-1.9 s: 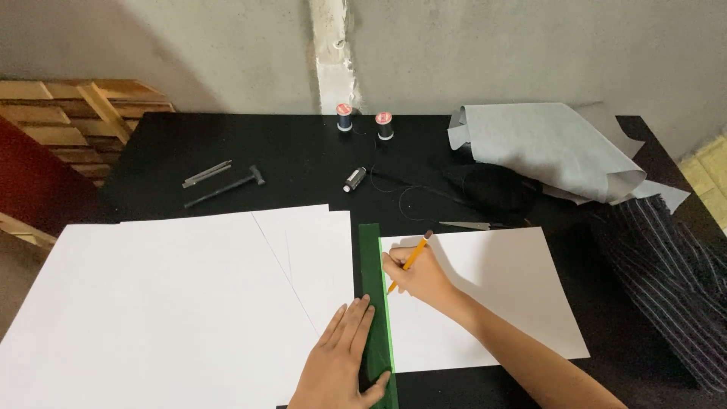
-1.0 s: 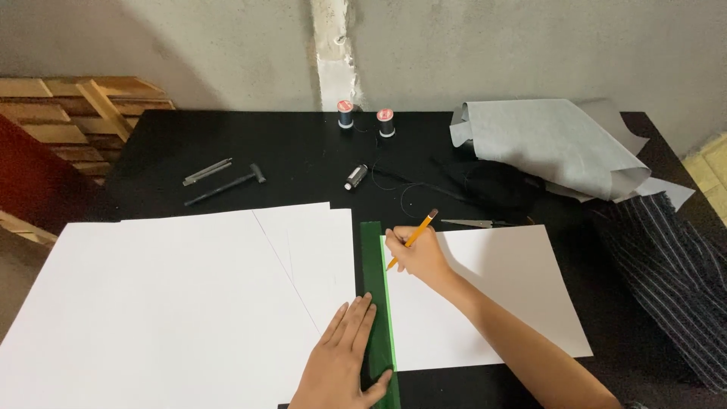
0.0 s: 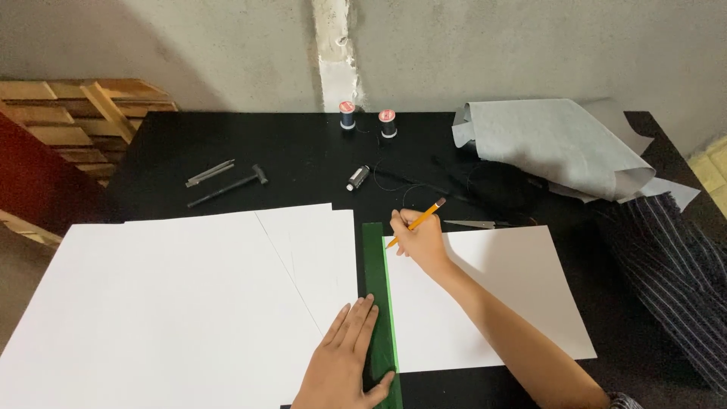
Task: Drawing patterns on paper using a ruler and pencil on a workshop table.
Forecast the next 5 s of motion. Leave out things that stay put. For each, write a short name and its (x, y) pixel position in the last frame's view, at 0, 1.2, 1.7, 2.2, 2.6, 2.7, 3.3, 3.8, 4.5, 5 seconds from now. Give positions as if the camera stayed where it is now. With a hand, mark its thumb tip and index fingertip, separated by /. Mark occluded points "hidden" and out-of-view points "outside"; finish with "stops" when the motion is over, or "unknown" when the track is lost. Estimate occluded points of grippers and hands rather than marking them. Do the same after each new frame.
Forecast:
yellow pencil: (416, 223) (426, 288) (439, 348) (448, 360) (433, 246) (430, 241) (425, 244) (425, 245) (493, 284) (504, 349)
green transparent ruler: (379, 318) (381, 320) (381, 322) (381, 323) (379, 318) (378, 316) (378, 314) (379, 315) (379, 318) (393, 328)
left hand: (396, 372)/(378, 307) (397, 374)/(378, 310) (396, 373)/(379, 311) (395, 375)/(378, 311) (395, 373)/(378, 307) (395, 370)/(376, 307) (396, 370)/(377, 306) (395, 371)/(378, 306) (396, 374)/(377, 309) (414, 376)/(389, 315)
right hand: (393, 214)/(404, 240) (394, 269)/(418, 292) (399, 326)/(428, 347) (409, 340)/(417, 369) (403, 231)/(411, 253) (403, 224)/(409, 248) (398, 229)/(406, 250) (398, 229)/(407, 251) (468, 269)/(451, 255) (481, 337)/(473, 309)

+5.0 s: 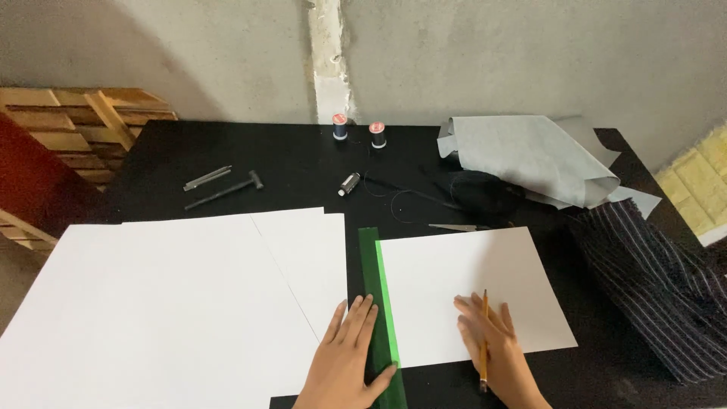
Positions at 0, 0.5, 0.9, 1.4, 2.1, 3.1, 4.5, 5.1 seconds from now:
yellow pencil: (484, 340) (473, 349) (484, 346) (494, 329) (490, 327) (489, 363) (500, 261) (502, 274)
green transparent ruler: (381, 319) (416, 318) (423, 320) (432, 311) (435, 313) (451, 320) (442, 258) (440, 269)
small white paper sheet: (467, 297) (456, 300) (452, 306) (457, 296) (455, 296) (455, 296) (455, 314) (453, 330)
left hand: (400, 364)/(377, 307) (442, 369)/(413, 308) (452, 369)/(420, 312) (450, 356)/(428, 299) outside/(444, 329) (390, 354)/(390, 325) (405, 303)/(393, 265) (411, 327)/(400, 276)
right hand: (463, 329)/(456, 303) (454, 337)/(448, 306) (482, 327)/(458, 301) (475, 324)/(473, 292) (469, 319)/(469, 291) (463, 367)/(495, 321) (479, 275)/(471, 242) (484, 289)/(472, 255)

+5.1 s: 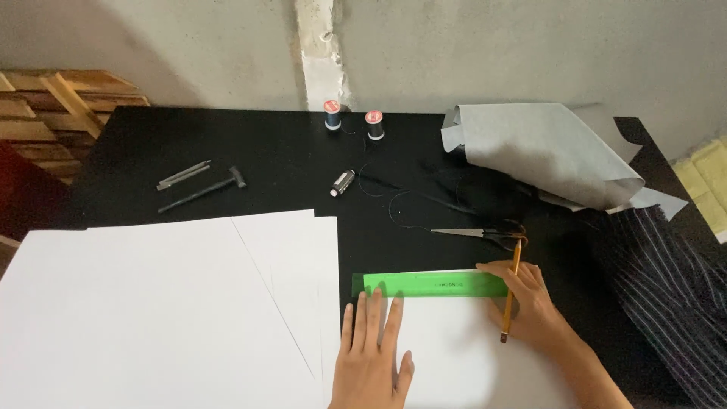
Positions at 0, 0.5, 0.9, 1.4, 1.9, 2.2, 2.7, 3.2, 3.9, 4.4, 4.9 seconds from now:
yellow pencil: (511, 290) (512, 293) (516, 301) (515, 303) (516, 301) (516, 301) (516, 300) (538, 301) (416, 266) (409, 276) (407, 276)
right hand: (490, 304)/(479, 268) (493, 301)/(483, 272) (494, 307)/(487, 279) (489, 305)/(488, 282) (488, 305)/(488, 281) (487, 306)/(488, 280) (490, 304)/(488, 278) (515, 293)/(506, 276) (373, 256)/(390, 280) (373, 262)/(395, 285) (371, 265)/(391, 286)

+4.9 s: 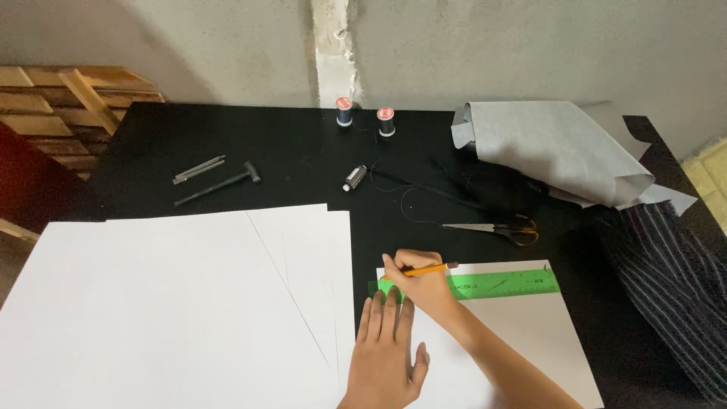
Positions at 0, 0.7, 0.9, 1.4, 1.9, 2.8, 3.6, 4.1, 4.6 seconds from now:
yellow pencil: (420, 270) (419, 273) (418, 273) (434, 268) (456, 267) (490, 266) (516, 260) (526, 321) (518, 301)
green transparent ruler: (461, 286) (462, 286) (462, 287) (463, 286) (463, 287) (463, 288) (463, 287) (470, 299) (468, 302)
left hand: (425, 346)/(409, 298) (424, 348)/(409, 301) (424, 347)/(409, 300) (425, 346)/(411, 300) (426, 347)/(412, 299) (425, 346)/(413, 298) (425, 346)/(413, 299) (435, 360)/(432, 336) (466, 408)/(477, 405)
right hand: (384, 259)/(404, 280) (383, 260)/(406, 280) (385, 261)/(410, 279) (400, 259)/(425, 275) (421, 256)/(446, 276) (454, 255)/(483, 274) (476, 246)/(480, 271) (502, 321)/(496, 284) (504, 310)/(492, 274)

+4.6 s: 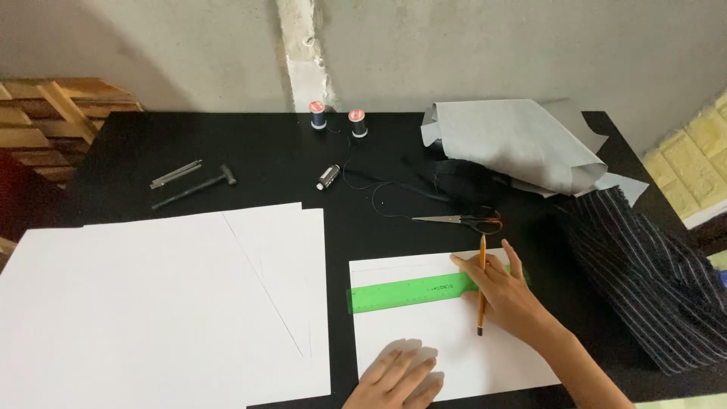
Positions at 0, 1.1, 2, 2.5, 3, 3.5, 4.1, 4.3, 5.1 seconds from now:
yellow pencil: (482, 284) (466, 288) (501, 284) (503, 282) (504, 281) (505, 281) (503, 282) (502, 281) (498, 253)
green transparent ruler: (436, 287) (437, 288) (441, 273) stops
left hand: (432, 386)/(439, 380) (416, 366)/(426, 375) (412, 315)/(406, 283) stops
right hand: (470, 293)/(456, 259) (445, 309)/(439, 264) (474, 285)/(476, 262) (474, 284)/(479, 260) (473, 287)/(481, 257) (474, 283)/(482, 257) (474, 285)/(479, 259) (474, 283)/(478, 259) (472, 236)/(454, 254)

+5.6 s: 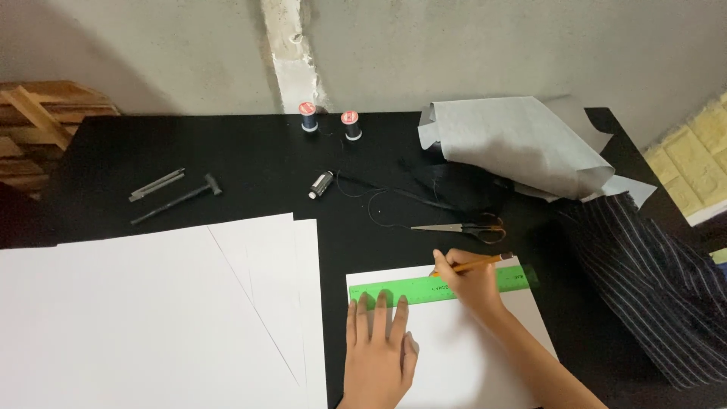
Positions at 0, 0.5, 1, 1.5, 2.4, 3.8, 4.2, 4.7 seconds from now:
yellow pencil: (470, 265) (469, 269) (478, 272) (477, 276) (474, 275) (498, 334) (482, 355) (485, 365)
green transparent ruler: (443, 287) (443, 288) (443, 287) (442, 286) (443, 287) (474, 325) (456, 334) (426, 349)
left hand: (410, 337)/(403, 300) (410, 337)/(405, 300) (410, 336)/(405, 299) (411, 337)/(404, 300) (410, 336)/(403, 299) outside/(365, 401) outside/(372, 401) (421, 387)/(419, 346)
right hand: (435, 254)/(457, 280) (434, 257)/(457, 281) (442, 256)/(459, 283) (441, 259)/(455, 286) (438, 260)/(459, 284) (465, 357)/(487, 298) (443, 363)/(468, 328) (459, 354)/(460, 343)

